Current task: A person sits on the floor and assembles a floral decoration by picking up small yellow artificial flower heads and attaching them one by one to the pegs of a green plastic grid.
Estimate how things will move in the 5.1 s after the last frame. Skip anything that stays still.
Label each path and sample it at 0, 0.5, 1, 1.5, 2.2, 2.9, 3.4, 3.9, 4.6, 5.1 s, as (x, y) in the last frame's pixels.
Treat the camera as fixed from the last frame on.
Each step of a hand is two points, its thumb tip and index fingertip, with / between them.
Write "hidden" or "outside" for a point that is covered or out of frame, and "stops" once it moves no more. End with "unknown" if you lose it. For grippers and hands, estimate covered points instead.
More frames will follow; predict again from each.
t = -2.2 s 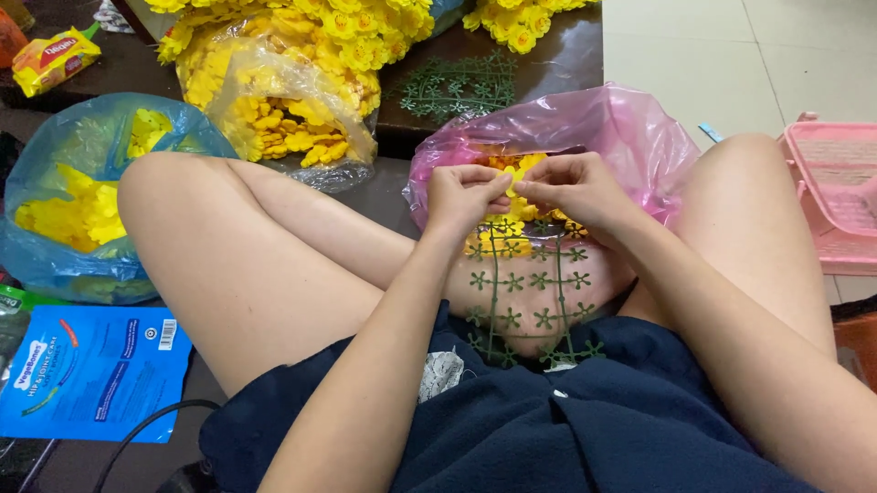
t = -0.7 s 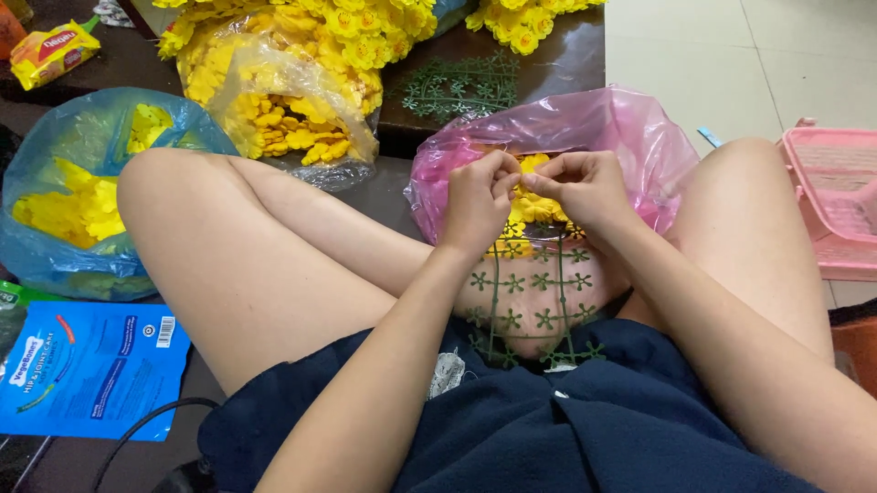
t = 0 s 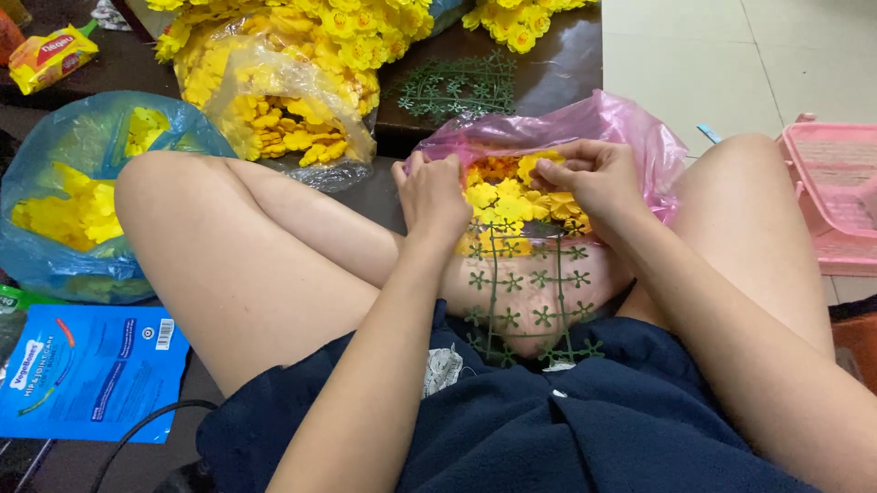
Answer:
yellow artificial flower head: (537, 168) (533, 168) (543, 158) (551, 152) (516, 168) (517, 167) (517, 175) (526, 168) (579, 147) (575, 149)
left hand: (457, 192)/(456, 184) (488, 187)/(481, 180) (513, 178)/(492, 159) (496, 160)/(484, 147) (503, 163)/(503, 160) (506, 164)/(507, 154) (509, 166)/(514, 156) (511, 165)/(519, 157) (522, 214)/(512, 190) (535, 226)/(538, 186)
right hand: (541, 164)/(547, 154) (530, 172)/(535, 158) (527, 183)/(540, 155) (541, 167)/(553, 148) (520, 182)/(519, 154) (510, 195)/(521, 170) (510, 191)/(524, 166) (520, 180)/(543, 161) (562, 150)/(575, 143) (561, 147)/(571, 143)

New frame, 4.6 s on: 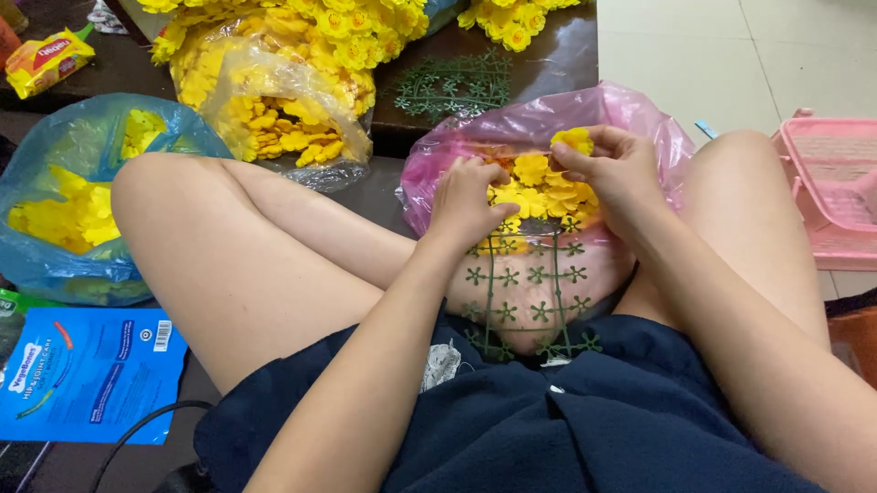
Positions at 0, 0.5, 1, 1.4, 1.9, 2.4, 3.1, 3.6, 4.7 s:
yellow artificial flower head: (571, 142) (567, 145) (563, 145) (550, 147) (551, 146) (551, 154) (556, 158) (563, 154) (551, 147)
yellow fabric petal layer: hidden hidden (492, 148) (490, 149) (518, 169) (512, 176) (516, 176) (528, 171) (519, 169)
left hand: (516, 211)/(506, 187) (529, 223)/(532, 183) (500, 160)/(492, 139) (498, 160)/(486, 147) (510, 170)/(509, 157) (503, 172)/(493, 165) (507, 171)/(521, 157) (509, 172)/(518, 169) (507, 168)/(491, 158)
right hand: (555, 146)/(568, 139) (554, 143)/(563, 139) (550, 145)/(558, 142) (534, 151)/(544, 143) (528, 176)/(548, 135) (530, 183)/(552, 151) (532, 182)/(553, 154) (544, 167)/(560, 151) (527, 173)/(549, 140)

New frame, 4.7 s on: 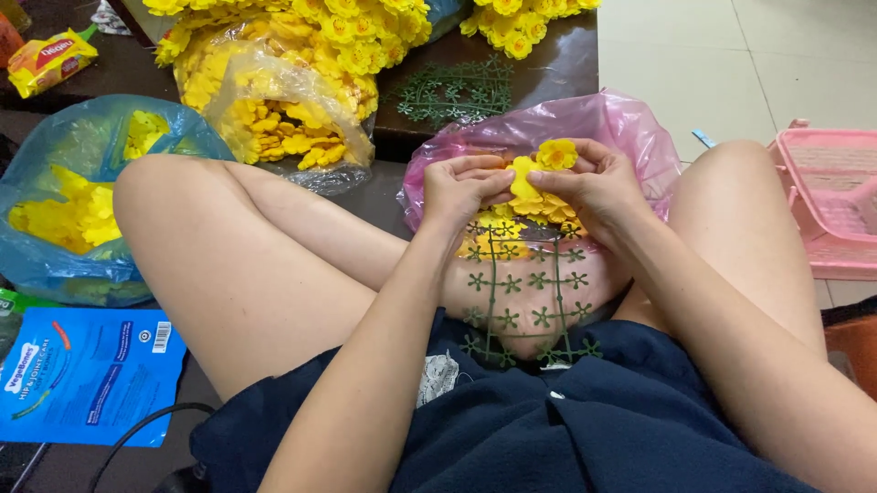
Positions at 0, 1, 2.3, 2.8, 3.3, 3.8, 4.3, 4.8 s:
green plastic grid: (526, 290) (526, 290) (526, 290) (526, 290) (526, 290) (526, 290) (526, 290) (497, 273)
yellow artificial flower head: (556, 155) (543, 163) (513, 166) (520, 173) (526, 171) (531, 171) (524, 175) (505, 190)
left hand: (512, 175)/(496, 164) (514, 186)/(501, 168) (498, 159)/(492, 153) (509, 170)/(507, 160) (515, 174)/(515, 165) (502, 154)/(510, 150) (481, 235)/(475, 224) (485, 176)/(483, 168)
right hand: (532, 181)/(554, 148) (521, 190)/(542, 153) (517, 191)/(525, 165) (518, 193)/(526, 170) (524, 192)/(538, 171) (508, 189)/(527, 161) (516, 190)/(525, 165) (502, 212)/(510, 188)

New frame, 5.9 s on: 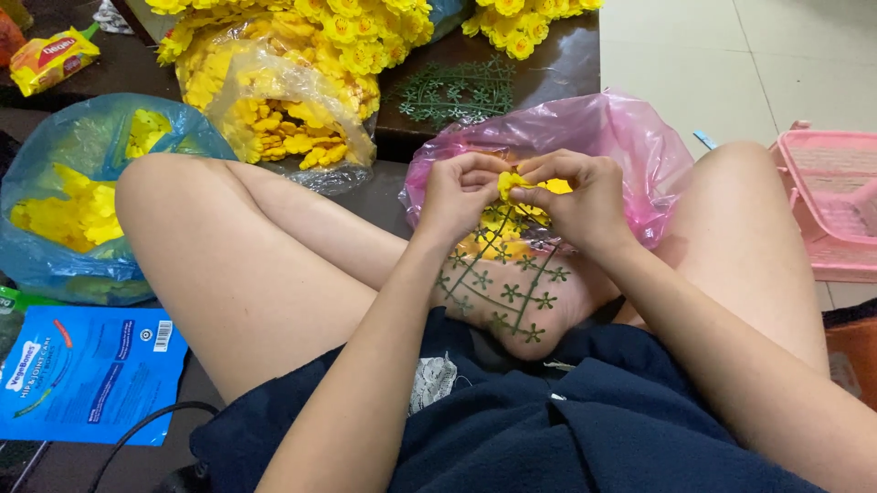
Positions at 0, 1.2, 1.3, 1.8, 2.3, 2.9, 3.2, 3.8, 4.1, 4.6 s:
green plastic grid: (503, 271) (537, 294) stops
yellow artificial flower head: (513, 186) (525, 211) (521, 206) (506, 221) stops
left hand: (497, 189)/(506, 164) (513, 220)/(509, 207) (495, 208)/(501, 205) (453, 192)/(458, 173) (470, 205)/(475, 198) (518, 196)/(519, 181) (521, 180)/(519, 170) (505, 180)/(505, 167) (498, 175)/(499, 163) (518, 174)/(513, 165)
right hand: (513, 199)/(519, 180) (524, 179)/(531, 176) (524, 170)/(525, 141) (506, 181)/(486, 148) (533, 168)/(524, 136) (556, 171)/(548, 154) (552, 170)/(542, 163) (528, 189)/(530, 182) (530, 185)/(538, 179) (531, 177)/(533, 173)

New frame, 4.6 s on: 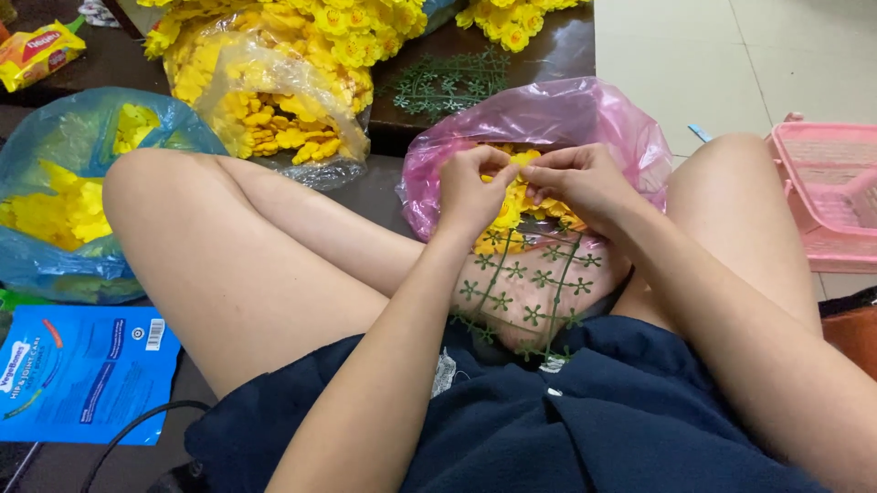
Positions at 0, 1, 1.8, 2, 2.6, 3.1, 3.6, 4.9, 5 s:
yellow artificial flower head: hidden hidden (532, 170) (532, 169) (510, 165) (526, 165) (527, 165) (512, 167) (512, 167)
left hand: (515, 170)/(510, 162) (506, 174)/(509, 166) (475, 180)/(485, 173) (486, 212)/(483, 194) (488, 158)/(483, 154) (483, 193)/(503, 163) (477, 186)/(494, 166) (501, 161)/(503, 155) (502, 160)/(504, 154)
right hand: (528, 173)/(529, 169) (520, 181)/(528, 171) (536, 172)/(553, 159) (529, 176)/(552, 141) (512, 187)/(521, 153) (516, 181)/(525, 151) (514, 179)/(525, 152) (515, 190)/(518, 171) (514, 189)/(517, 169)

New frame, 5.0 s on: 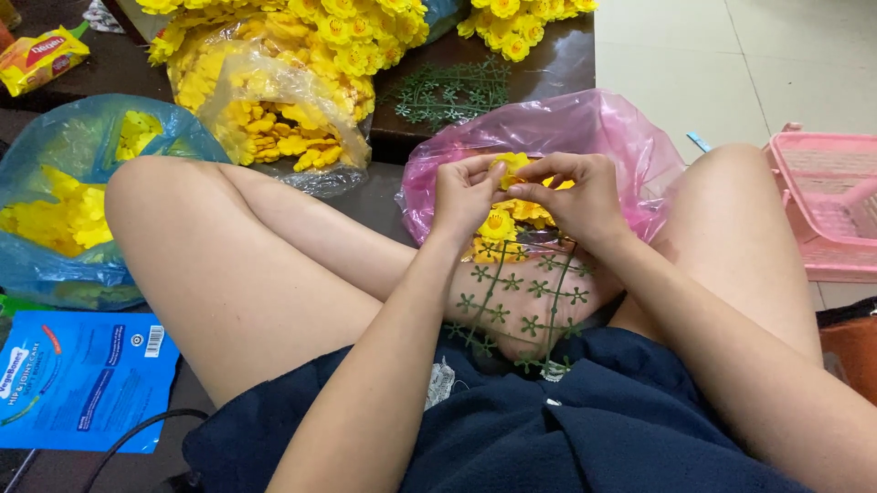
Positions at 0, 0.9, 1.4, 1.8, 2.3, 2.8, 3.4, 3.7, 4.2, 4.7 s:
yellow artificial flower head: (511, 168) (520, 172) (523, 164) (539, 168) (560, 156) (581, 152) (566, 171) (567, 159) (549, 162) (546, 155)
yellow fabric petal layer: hidden hidden hidden hidden hidden hidden hidden hidden (524, 169) (502, 168)
left hand: (501, 162)/(503, 155) (510, 172)/(520, 155) (508, 175)/(512, 149) (472, 165)/(488, 154) (474, 214)/(500, 210) (490, 202)/(504, 198) (487, 183)/(489, 181) (506, 174)/(502, 163) (524, 178)/(509, 160) (497, 160)/(496, 154)
right hand: (513, 191)/(516, 171) (516, 187)/(527, 163) (518, 179)/(537, 160) (526, 172)/(543, 150) (561, 150)/(558, 143) (560, 161)/(576, 147) (559, 211)/(564, 162) (545, 184)/(563, 149) (527, 187)/(543, 158) (525, 175)/(540, 150)

